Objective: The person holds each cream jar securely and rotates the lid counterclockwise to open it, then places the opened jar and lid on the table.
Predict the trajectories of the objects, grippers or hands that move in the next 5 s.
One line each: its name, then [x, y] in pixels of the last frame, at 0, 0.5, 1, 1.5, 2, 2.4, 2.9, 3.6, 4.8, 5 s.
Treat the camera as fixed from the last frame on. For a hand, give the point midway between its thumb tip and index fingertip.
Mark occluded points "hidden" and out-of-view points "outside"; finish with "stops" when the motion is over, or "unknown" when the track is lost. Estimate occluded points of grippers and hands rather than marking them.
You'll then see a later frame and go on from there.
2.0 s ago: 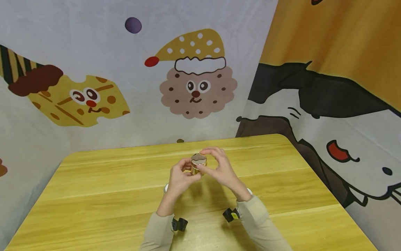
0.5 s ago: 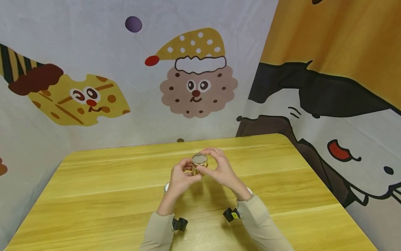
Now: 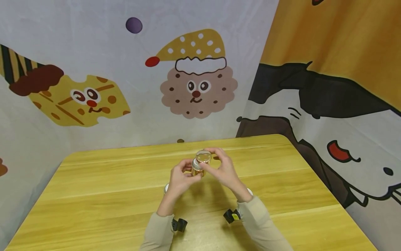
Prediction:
gold jar lid with white lining: [204, 156] [212, 155] [219, 160] [224, 162] [228, 166] [229, 167] [229, 169] [229, 170] [224, 180] [223, 182]
right hand: [203, 158] [212, 158] [219, 161] [224, 164] [227, 167] [230, 170] [228, 170] [228, 171] [223, 182] [222, 185]

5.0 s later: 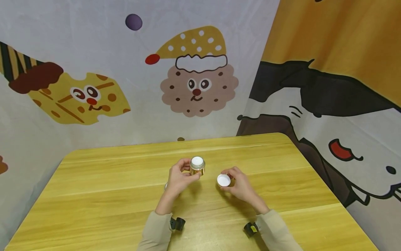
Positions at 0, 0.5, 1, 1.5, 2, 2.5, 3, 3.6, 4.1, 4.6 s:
gold cream jar: [197, 165] [197, 165] [197, 166] [197, 166] [197, 166] [198, 167] [198, 169] [200, 176] [201, 182] [201, 184]
left hand: [198, 169] [198, 169] [198, 170] [198, 170] [198, 170] [198, 171] [199, 173] [201, 181] [202, 187] [202, 189]

